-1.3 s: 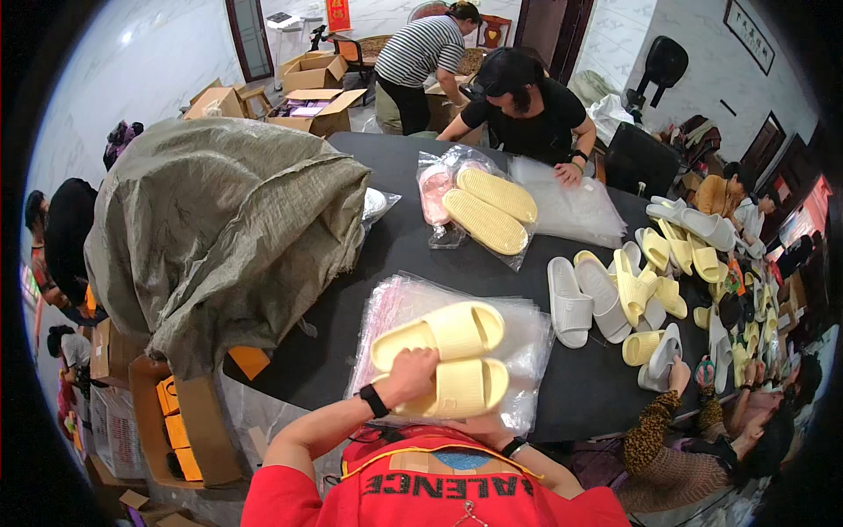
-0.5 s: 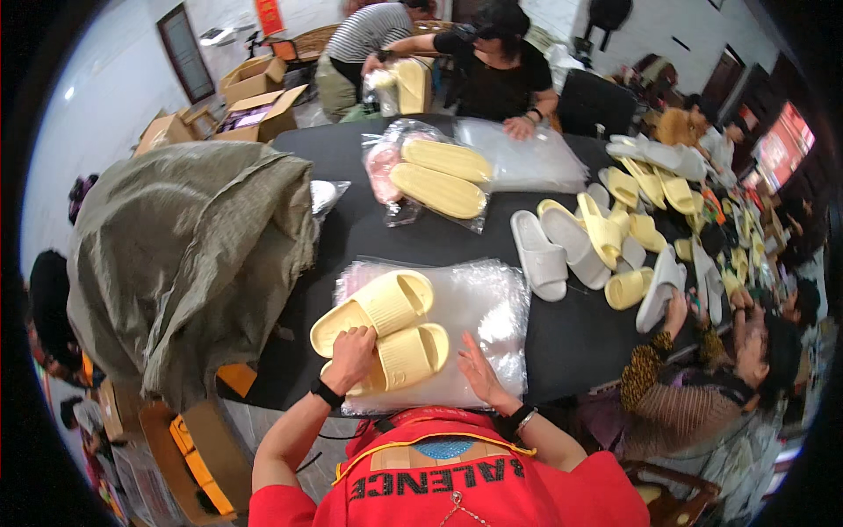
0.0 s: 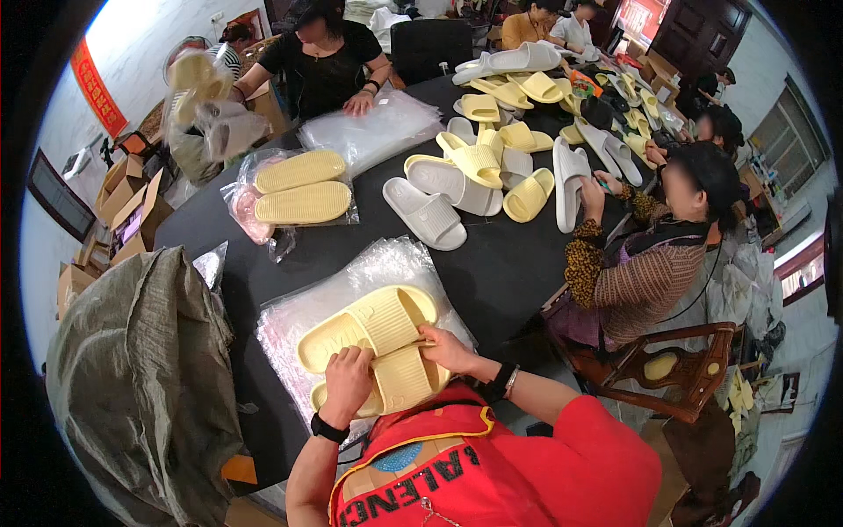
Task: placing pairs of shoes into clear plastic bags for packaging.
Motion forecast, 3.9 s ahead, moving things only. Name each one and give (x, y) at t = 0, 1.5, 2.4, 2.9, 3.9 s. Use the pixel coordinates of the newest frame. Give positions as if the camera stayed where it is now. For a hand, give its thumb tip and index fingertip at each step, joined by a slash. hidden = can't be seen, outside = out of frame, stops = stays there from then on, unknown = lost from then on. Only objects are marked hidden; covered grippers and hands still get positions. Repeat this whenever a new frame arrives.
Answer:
pair of yellow slippers: (375, 352) (419, 237) hidden hidden hidden
left hand: (366, 367)/(369, 361) (315, 370)/(310, 356) (299, 394)/(291, 386) (284, 410)/(278, 407) (116, 469)/(112, 462)
right hand: (420, 350)/(409, 332) (459, 246)/(459, 225) (415, 298)/(408, 262) (436, 304)/(439, 269) (361, 298)/(354, 273)

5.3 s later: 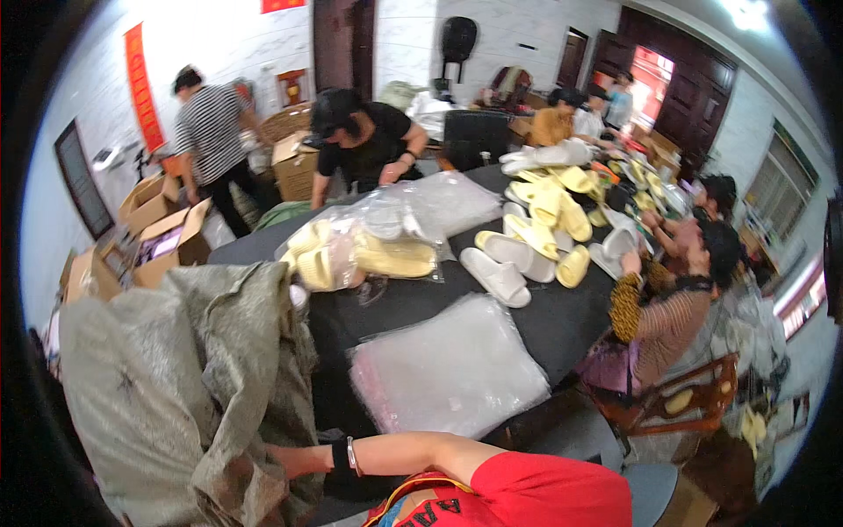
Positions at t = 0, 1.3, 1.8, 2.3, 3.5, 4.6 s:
large gray-green woven sack: (191, 389) (162, 379) (186, 406) (198, 395) (189, 370) (188, 420)
right hand: (268, 485)/(238, 455) (332, 442)/(307, 446) (356, 442)/(334, 449) (256, 426)/(243, 413) (247, 409)/(228, 390) (322, 435)/(337, 383)

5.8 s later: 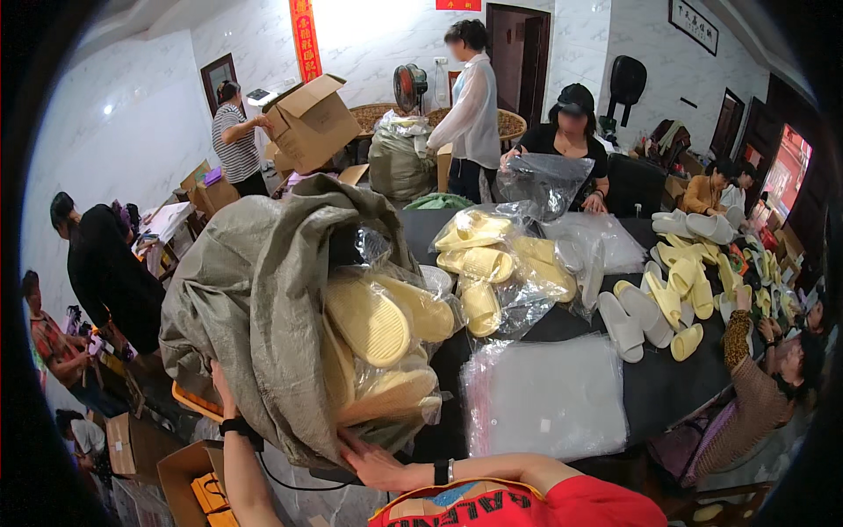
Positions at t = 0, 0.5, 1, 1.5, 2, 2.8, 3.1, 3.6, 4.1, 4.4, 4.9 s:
large gray-green woven sack: (296, 316) (291, 330) (284, 328) (298, 334) stops
pair of yellow slippers: (391, 394) (391, 394) (391, 394) (430, 412) (421, 412) (513, 454) (615, 410) (594, 402) (558, 400) stops
clear plastic bag: (396, 395) (396, 395) (396, 395) (433, 411) (423, 412) (506, 450) (604, 413) (585, 402) (563, 403) stops
left hand: (218, 363)/(218, 356) (217, 391)/(200, 380) (319, 418)/(294, 384) (397, 420)/(395, 391) (386, 426)/(381, 403) (459, 440)/(461, 433) (555, 429)/(559, 422) (556, 450)/(564, 433) (496, 418)/(477, 398) (490, 412)/(471, 397) (489, 410)/(481, 408)
right hand: (353, 460)/(332, 436) (343, 459)/(318, 433) (373, 453)/(361, 432) (440, 396)/(439, 391) (425, 393)/(419, 406) (510, 380)/(506, 361) (578, 370)/(565, 354) (576, 385)/(575, 371) stops

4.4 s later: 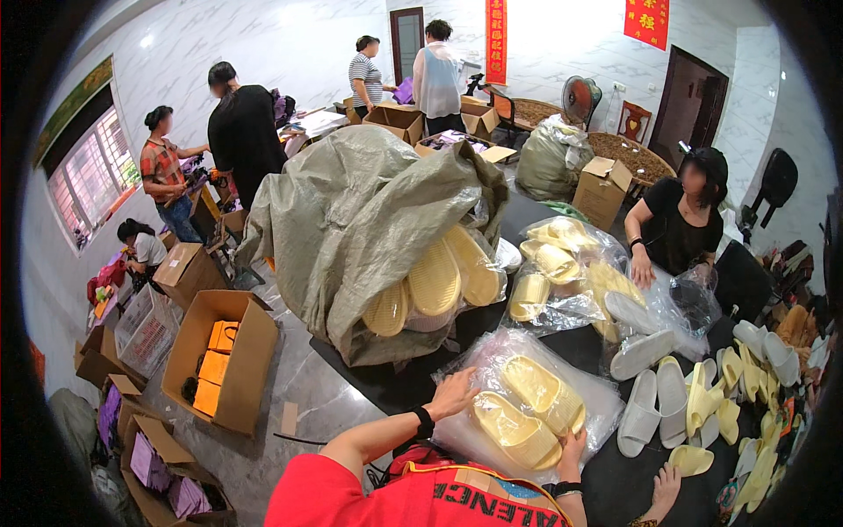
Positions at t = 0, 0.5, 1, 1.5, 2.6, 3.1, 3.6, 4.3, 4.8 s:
left hand: (478, 390)/(473, 368) (476, 385)/(473, 382) (492, 394)/(503, 401) (478, 426)/(498, 402) (489, 437)/(513, 419) (467, 421)/(483, 402) (496, 410)/(521, 392) (529, 430)/(531, 420) (528, 432)/(531, 421)
right hand: (569, 428)/(577, 421) (569, 428)/(578, 421) (569, 431)/(578, 421) (568, 430)/(578, 422) (567, 438)/(572, 432) (586, 436)/(588, 428) (576, 427)/(574, 421) (592, 417)/(587, 413) (587, 417)/(584, 416)

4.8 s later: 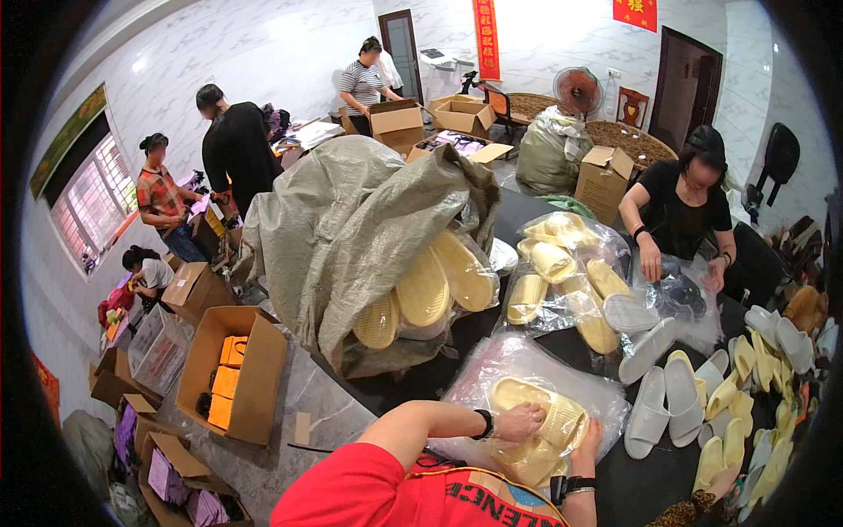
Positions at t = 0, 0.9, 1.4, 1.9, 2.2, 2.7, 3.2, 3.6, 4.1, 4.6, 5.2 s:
pair of yellow slippers: (535, 428) (531, 430) (530, 430) (529, 431) (531, 428) (530, 424) (526, 435) (486, 396) (480, 405) (424, 384) (536, 420)
left hand: (531, 436)/(535, 425) (524, 436)/(525, 429) (523, 442)/(528, 432) (525, 439)/(529, 431) (527, 436)/(528, 426) (528, 430)/(537, 420) (519, 436)/(529, 430) (480, 399)/(492, 392) (471, 410)/(481, 402) (420, 391)/(421, 372) (533, 425)/(543, 414)
right hand: (593, 419)/(590, 418) (605, 401)/(605, 404) (607, 402)/(607, 403) (596, 421)/(595, 420) (577, 457)/(581, 451) (561, 456)/(562, 451) (554, 483)/(566, 474) (566, 474)/(563, 473) (562, 484)/(565, 478) (573, 486)/(576, 481) (555, 482)/(567, 475)

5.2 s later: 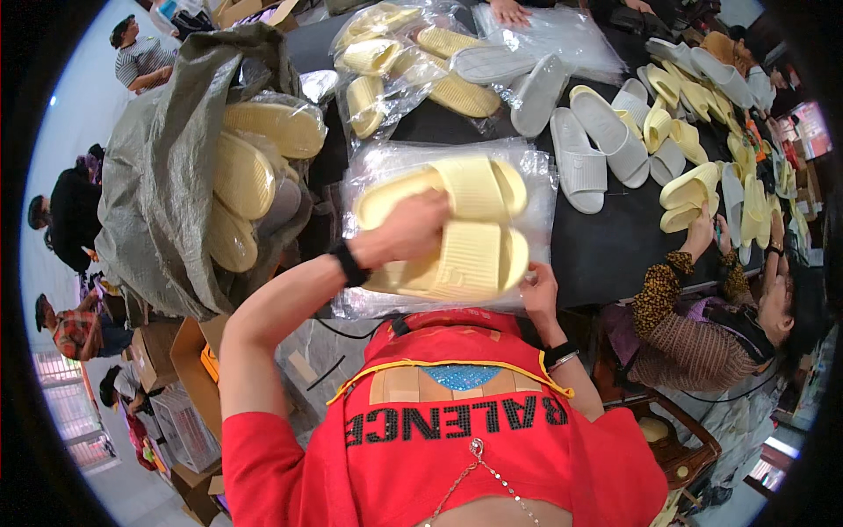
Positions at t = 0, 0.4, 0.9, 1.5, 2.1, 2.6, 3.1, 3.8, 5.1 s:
pair of yellow slippers: (444, 227) (432, 175) (424, 242) (423, 218) (450, 235) (404, 225) (392, 220) (391, 225) (404, 213)
left hand: (445, 233)/(448, 216) (431, 166)/(428, 159) (419, 254)/(424, 240) (417, 236)/(422, 221) (452, 239)/(454, 225) (401, 233)/(403, 220) (392, 227)/(390, 215) (394, 231)/(392, 218) (404, 225)/(403, 209)
right hand: (519, 277)/(527, 263) (519, 277)/(520, 273) (523, 264)/(524, 259) (535, 277)/(539, 264) (496, 264)/(512, 233) (496, 271)/(510, 245) (495, 227)/(500, 196) (482, 271)/(486, 243) (483, 282)/(491, 243)

